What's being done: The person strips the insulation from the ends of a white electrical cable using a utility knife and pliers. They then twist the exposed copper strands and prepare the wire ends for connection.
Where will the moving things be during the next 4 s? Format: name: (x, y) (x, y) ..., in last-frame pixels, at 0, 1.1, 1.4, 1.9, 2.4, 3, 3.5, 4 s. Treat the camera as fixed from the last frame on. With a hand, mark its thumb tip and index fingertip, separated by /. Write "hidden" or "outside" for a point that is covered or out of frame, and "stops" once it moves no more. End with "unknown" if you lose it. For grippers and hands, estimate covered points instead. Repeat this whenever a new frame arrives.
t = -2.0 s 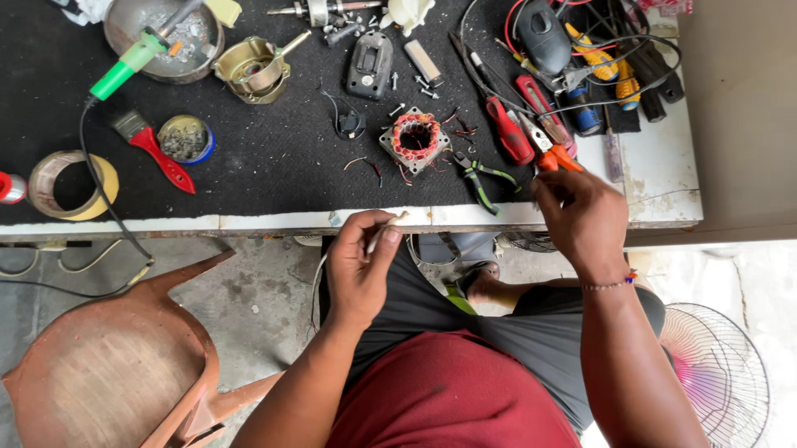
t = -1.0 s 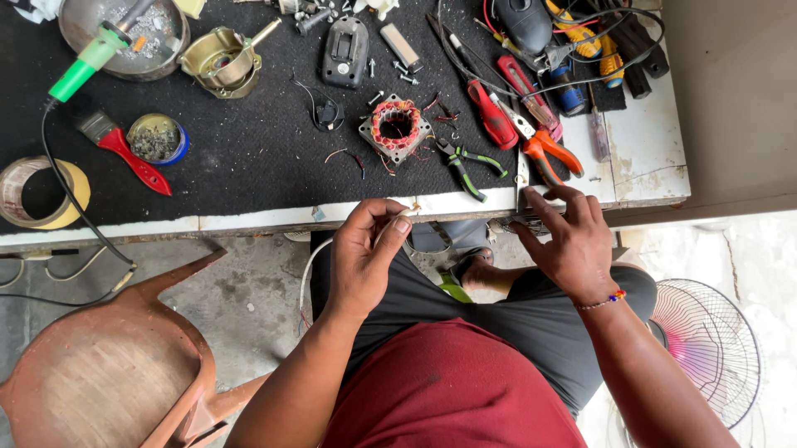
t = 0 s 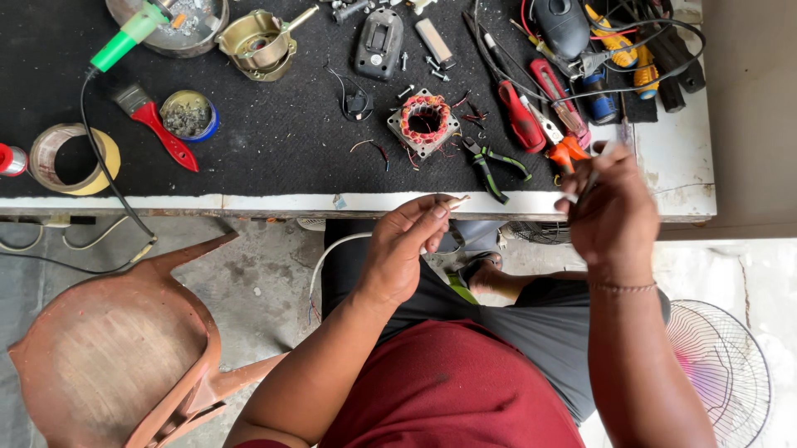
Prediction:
white electrical cable: (346, 239) (355, 231) (356, 226) (359, 228) stops
silver utility knife blade: (583, 193) (528, 209) (534, 229) (517, 237) (505, 227) (487, 229) stops
left hand: (444, 211)/(455, 202) (466, 228)/(476, 220) (448, 217)/(462, 210) (466, 225)/(476, 215) (471, 234)/(480, 215) (473, 240)/(481, 220) (474, 242)/(486, 222) (475, 242)/(487, 228)
right hand: (597, 174)/(604, 166) (492, 218)/(489, 196) (527, 229)/(515, 193) (520, 248)/(509, 218) (506, 250)/(503, 232) (491, 246)/(504, 236) stops

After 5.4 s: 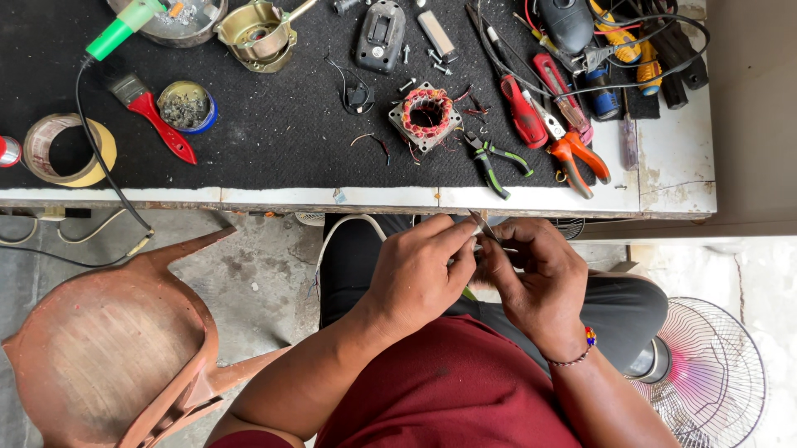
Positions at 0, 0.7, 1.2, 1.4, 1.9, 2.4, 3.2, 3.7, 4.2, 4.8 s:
white electrical cable: (361, 217) (370, 220) (370, 230) (370, 220) (368, 218) (368, 221) (361, 224) (360, 235) stops
silver utility knife blade: (486, 228) (498, 231) (500, 233) (500, 231) (494, 231) (528, 236) (532, 241) (534, 238) (531, 230) (534, 244)
left hand: (467, 239)/(481, 221) (479, 241)/(491, 220) (481, 240)/(496, 224) (481, 244)/(496, 222) (473, 243)/(489, 224) (474, 234)/(491, 224) (481, 234)/(489, 225) (470, 238)/(478, 236) (466, 230)/(476, 215) (480, 225)/(492, 213)
right hand: (489, 241)/(499, 238) (495, 240)/(506, 237) (494, 241)/(509, 239) (497, 241)/(509, 240) (494, 244)/(505, 241) (491, 237)/(495, 219) (502, 237)/(494, 229) (504, 243)/(493, 240) (499, 233)/(484, 234) (493, 229)/(495, 214)

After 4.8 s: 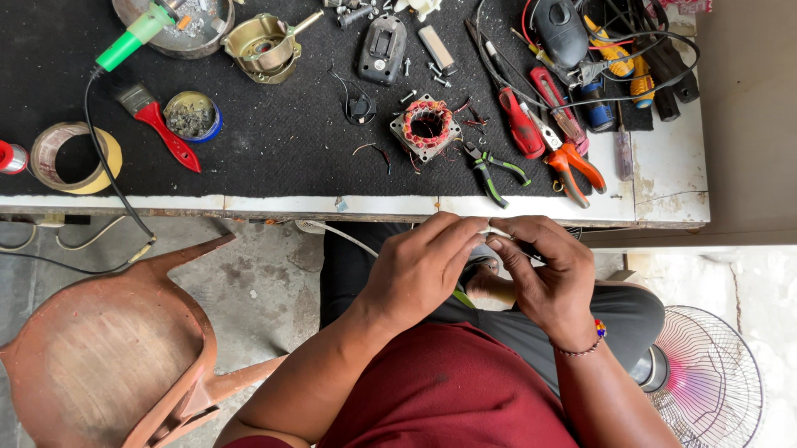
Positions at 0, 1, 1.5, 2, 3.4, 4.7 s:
silver utility knife blade: (533, 253) (527, 213) (487, 214) (490, 213) (488, 213) (542, 220)
left hand: (480, 234)/(492, 222) (459, 224)/(469, 222) (467, 212)/(475, 217) (473, 214)/(479, 219) (474, 211)/(477, 230) (470, 212)/(478, 224)
right hand: (493, 238)/(494, 223) (514, 224)/(508, 212) (489, 229)/(502, 225) (489, 225)/(505, 222) (489, 226)/(497, 226) (507, 231)/(519, 201)

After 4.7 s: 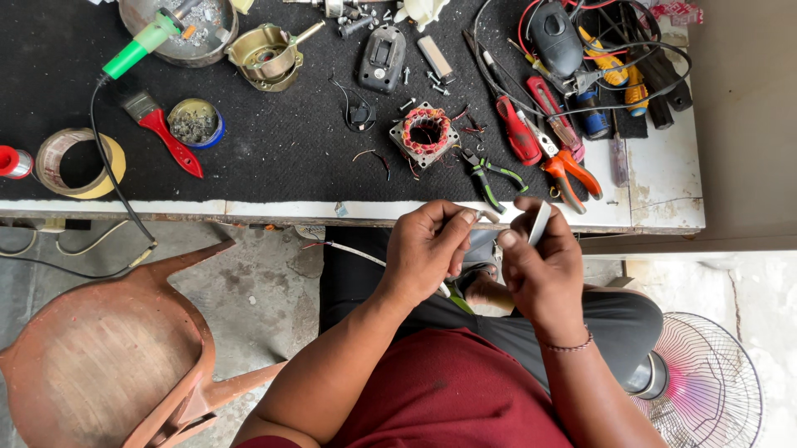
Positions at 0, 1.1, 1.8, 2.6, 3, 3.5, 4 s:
silver utility knife blade: (539, 224) (532, 225) (542, 237) (525, 222) (528, 218) (505, 223) (496, 222)
left hand: (469, 216)/(476, 227) (476, 236)/(493, 239) (484, 234)/(498, 220) (483, 245)/(496, 235) (472, 230)/(486, 227) (474, 224)/(480, 217) (477, 226)/(482, 221)
right hand: (505, 234)/(516, 206) (516, 229)/(502, 236) (513, 235)/(512, 228) (515, 229)/(496, 231) (515, 219)/(498, 221) (496, 234)/(510, 223) (490, 232)/(502, 226)

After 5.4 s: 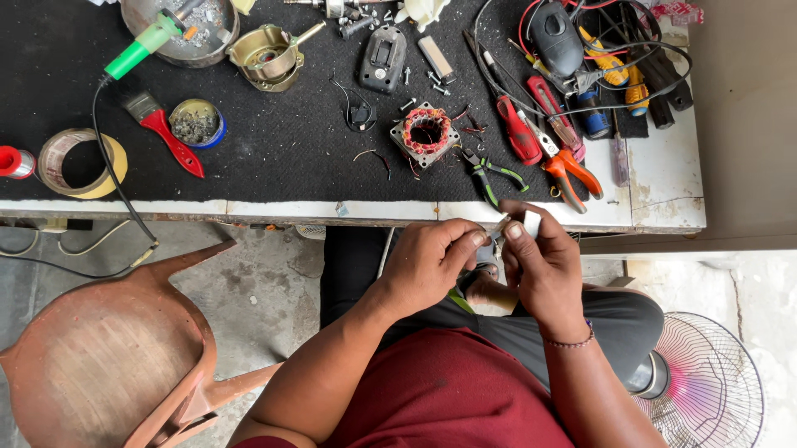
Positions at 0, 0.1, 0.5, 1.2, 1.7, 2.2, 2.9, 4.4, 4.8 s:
white electrical cable: (384, 259) (383, 259) (383, 261) (397, 316) (427, 326) (432, 329) (408, 331) (437, 320) (437, 319)
silver utility knife blade: (530, 225) (526, 223) (521, 227) (541, 229) (548, 242) (544, 251) (553, 235) (544, 241) (538, 230)
left hand: (478, 231)/(483, 244) (479, 234)/(489, 241) (477, 239)/(491, 243) (474, 239)/(474, 226) (476, 231)/(475, 226) (477, 238)/(479, 232) (473, 239)/(477, 229) (474, 249)/(482, 253) (477, 240)/(483, 234)
right hand: (512, 225)/(502, 206) (509, 225)/(497, 222) (507, 226)/(489, 229) (508, 228)/(499, 220) (496, 241)/(501, 229) (492, 248)/(506, 225) (497, 233)/(499, 220) (487, 253)/(486, 247) (491, 246)/(490, 226)

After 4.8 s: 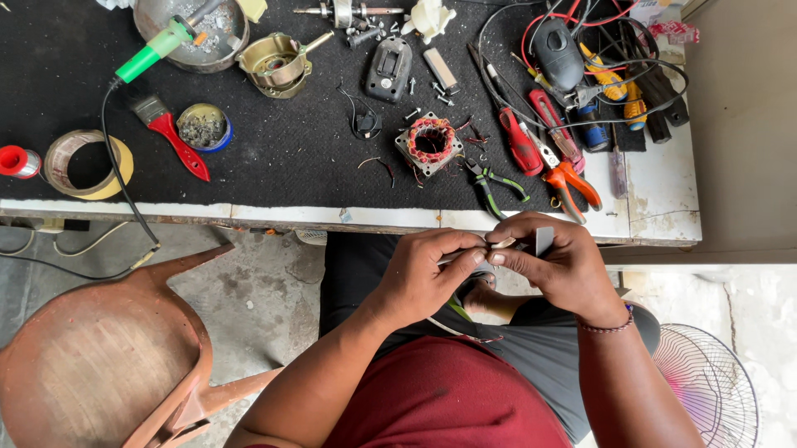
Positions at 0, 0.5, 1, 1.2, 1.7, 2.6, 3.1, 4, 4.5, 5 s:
white electrical cable: (441, 326) (447, 315) (369, 244) (372, 245) (357, 243) (347, 244) stops
silver utility knife blade: (543, 240) (557, 234) (544, 239) (544, 242) (567, 166) (493, 145) stops
orange-handled long-nose pliers: (562, 173) (562, 173) (562, 173) (562, 173) (562, 173) (565, 174) (571, 208) (493, 205) (495, 210) (488, 203)
left hand: (482, 249)/(489, 244) (474, 243)/(486, 236) (477, 246)/(486, 242) (473, 246)/(483, 246) (453, 223)/(456, 216) (453, 204)/(456, 193) (456, 202)/(458, 190) stops
right hand: (495, 255)/(494, 236) (499, 256)/(502, 212) (490, 245)/(490, 235) (490, 248)/(488, 237) (574, 178)/(563, 163) (562, 196)/(567, 156) (555, 223)/(547, 208) (506, 216)/(492, 180) (496, 216)/(493, 194) (498, 208)/(489, 181)

